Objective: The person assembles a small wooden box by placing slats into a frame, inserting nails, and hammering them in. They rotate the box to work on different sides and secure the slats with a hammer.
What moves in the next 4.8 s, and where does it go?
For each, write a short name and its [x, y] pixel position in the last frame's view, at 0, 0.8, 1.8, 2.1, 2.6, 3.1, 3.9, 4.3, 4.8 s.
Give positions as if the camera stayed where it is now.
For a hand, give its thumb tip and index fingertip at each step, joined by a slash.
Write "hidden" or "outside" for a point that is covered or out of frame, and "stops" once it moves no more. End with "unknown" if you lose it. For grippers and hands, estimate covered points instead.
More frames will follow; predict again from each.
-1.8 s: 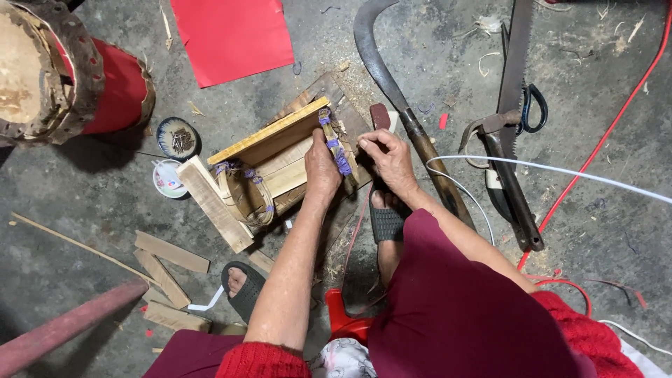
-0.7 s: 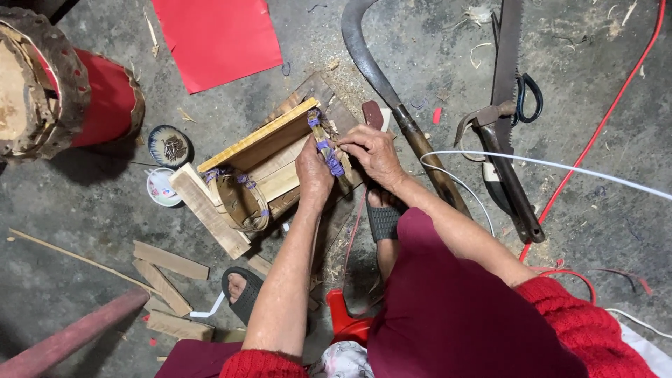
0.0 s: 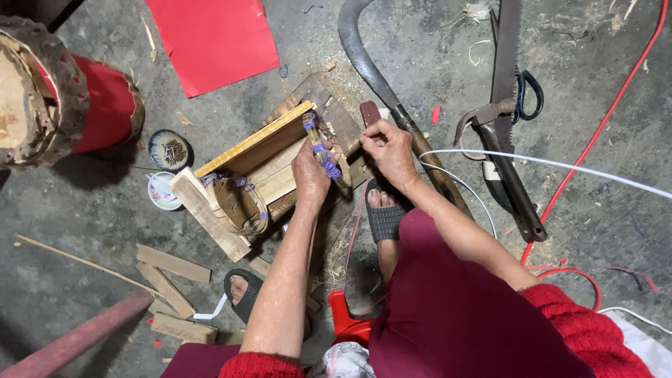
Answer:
wooden slat box frame with bamboo hoops: [271, 170] [278, 173] [287, 164] [289, 167] [300, 162] [295, 163] [292, 165] [283, 167] [278, 170]
left hand: [321, 142]/[330, 143] [329, 150]/[333, 140] [333, 155]/[324, 151] [322, 150]/[324, 150] [335, 154]/[332, 147] [333, 154]/[333, 149] [341, 153]/[342, 150] [338, 152]/[335, 151] [339, 156]/[335, 159]
right hand: [362, 139]/[363, 136] [351, 143]/[353, 145] [352, 139]/[350, 134] [339, 146]/[341, 141] [336, 148]/[338, 143] [338, 149]/[340, 145] [334, 150]/[337, 146] [358, 146]/[354, 145] [453, 164]/[449, 169]

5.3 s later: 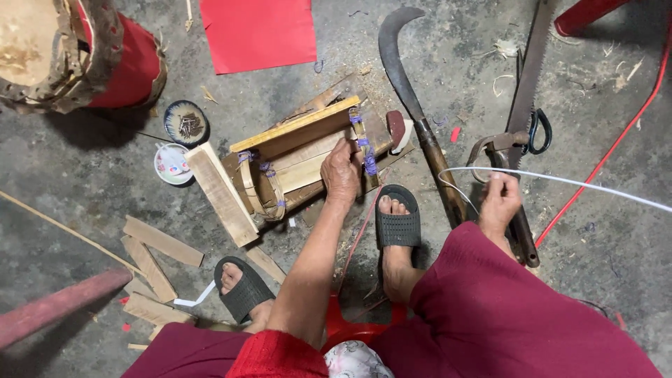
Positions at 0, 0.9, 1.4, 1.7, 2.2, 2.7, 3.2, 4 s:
wooden slat box frame with bamboo hoops: [300, 158] [304, 155] [307, 153] [309, 154] [310, 153] [310, 153] [312, 154] [317, 153]
claw hammer with dark handle: [511, 191] [531, 194] [449, 192] [422, 171] [414, 172] [416, 168] stops
left hand: [361, 153]/[356, 156] [361, 146]/[364, 143] [368, 153]/[364, 154] [368, 151]/[364, 153] [362, 154]/[361, 154] [361, 157]/[360, 156] [363, 156]/[361, 153] [369, 153]/[367, 151]
right hand: [495, 174]/[491, 175] [525, 197]/[529, 195] [446, 196]/[450, 184] [416, 176]/[420, 156] [407, 175]/[411, 157] [410, 175]/[413, 156] [414, 167]/[415, 156] [408, 170]/[408, 159]

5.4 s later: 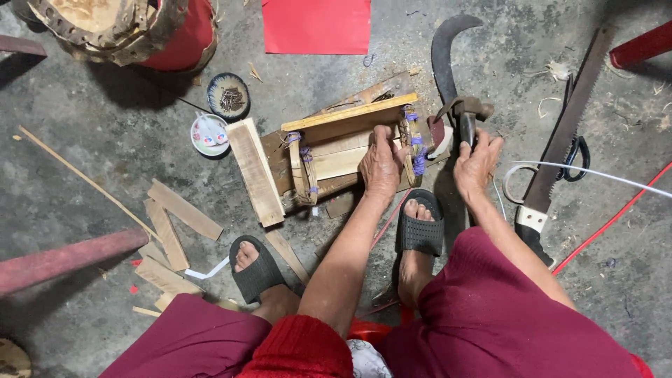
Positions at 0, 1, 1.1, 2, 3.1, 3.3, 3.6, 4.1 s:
wooden slat box frame with bamboo hoops: [352, 147] [362, 149] [360, 149] [352, 149] [342, 150] stops
claw hammer with dark handle: [468, 145] [455, 159] [455, 159] [455, 159] [457, 155] [476, 150] [480, 165] [453, 174]
left hand: [408, 149]/[392, 136] [406, 152]/[397, 140] [407, 151]/[400, 144] [407, 154]/[406, 152] [395, 157]/[394, 156] stops
right hand: [464, 144]/[474, 131] [412, 144]/[418, 147] [407, 143]/[415, 143] [420, 149]/[423, 145] [451, 159]/[462, 148] [464, 155]/[474, 143] [468, 169]/[471, 151] [447, 176]/[448, 157]

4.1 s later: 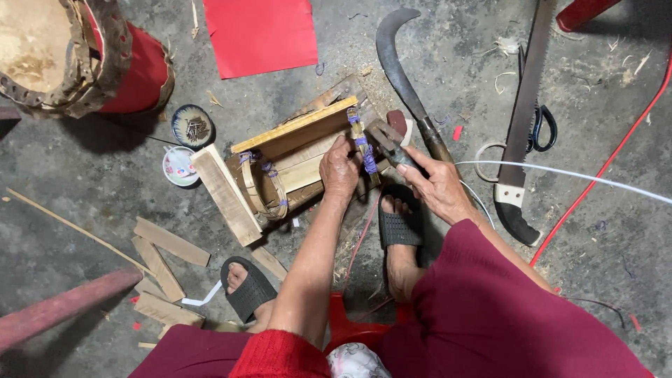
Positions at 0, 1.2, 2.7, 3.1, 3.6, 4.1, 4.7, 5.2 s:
claw hammer with dark handle: [406, 164] [407, 168] [407, 167] [409, 167] [421, 149] [434, 156] [425, 167] [425, 167]
left hand: [355, 156]/[355, 158] [357, 150]/[356, 150] [358, 154]/[358, 145] [358, 155]/[359, 143] [365, 181]/[357, 145] [356, 165]/[357, 154] [358, 197]/[359, 201] [358, 165]/[364, 166]
right hand: [402, 167]/[401, 148] [403, 173]/[400, 156] [404, 170]/[403, 154] [412, 176]/[411, 157] [419, 152]/[425, 139] [428, 155]/[440, 140] [412, 171]/[434, 142] [349, 126]/[359, 120]

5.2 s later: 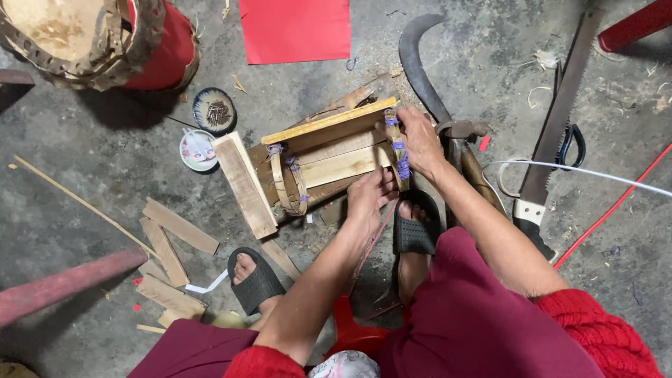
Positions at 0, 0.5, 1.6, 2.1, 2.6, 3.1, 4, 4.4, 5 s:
wooden slat box frame with bamboo hoops: [336, 153] [328, 158] [298, 169] [259, 190] [251, 146] [239, 265] [262, 221] [283, 199] [287, 202]
left hand: [381, 169]/[387, 171] [379, 166]/[383, 172] [355, 193]/[359, 196] [368, 227]/[358, 205] [379, 271]/[363, 216] [6, 353]/outside [92, 288]/[84, 228] [154, 281]/[129, 226] [194, 211]/[176, 186]
right hand: [379, 128]/[389, 123] [380, 130]/[391, 128] [358, 147]/[378, 149] [380, 190]/[379, 152] [409, 158]/[408, 133] [386, 236]/[384, 209] [366, 127]/[356, 129] [386, 87]/[351, 93] [379, 86]/[372, 90]

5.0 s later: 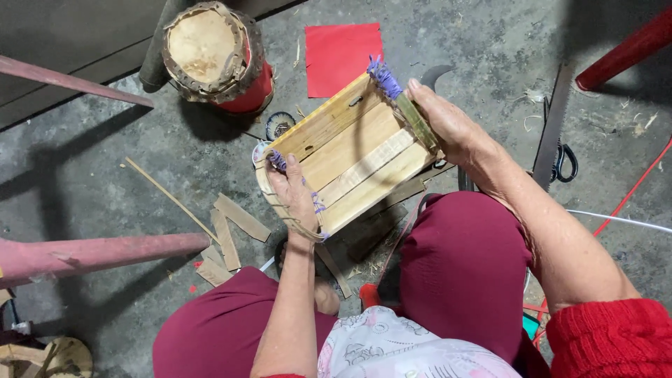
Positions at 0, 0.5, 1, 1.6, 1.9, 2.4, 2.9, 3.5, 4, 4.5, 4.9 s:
wooden slat box frame with bamboo hoops: [349, 154] [354, 155] [354, 160] [345, 150] [316, 128] [366, 140] [381, 167] [353, 204] [324, 183] [209, 187] [234, 193]
left hand: [299, 146]/[280, 143] [283, 159]/[263, 159] [268, 162]/[276, 151] [314, 161]/[278, 139] [274, 167]/[245, 160] [327, 178]/[283, 181] [310, 212]/[290, 161] [324, 181]/[333, 175] [296, 181]/[297, 181] [206, 201]/[203, 220] [226, 203]/[226, 209]
right hand: [409, 83]/[403, 96] [404, 88]/[389, 88] [391, 94]/[383, 85] [399, 87]/[393, 82] [459, 71]/[461, 50] [394, 148]/[396, 133] [392, 150]/[399, 143] [363, 177]/[373, 184] [371, 146]/[378, 127] [365, 141]/[368, 124] [377, 137]/[378, 122]

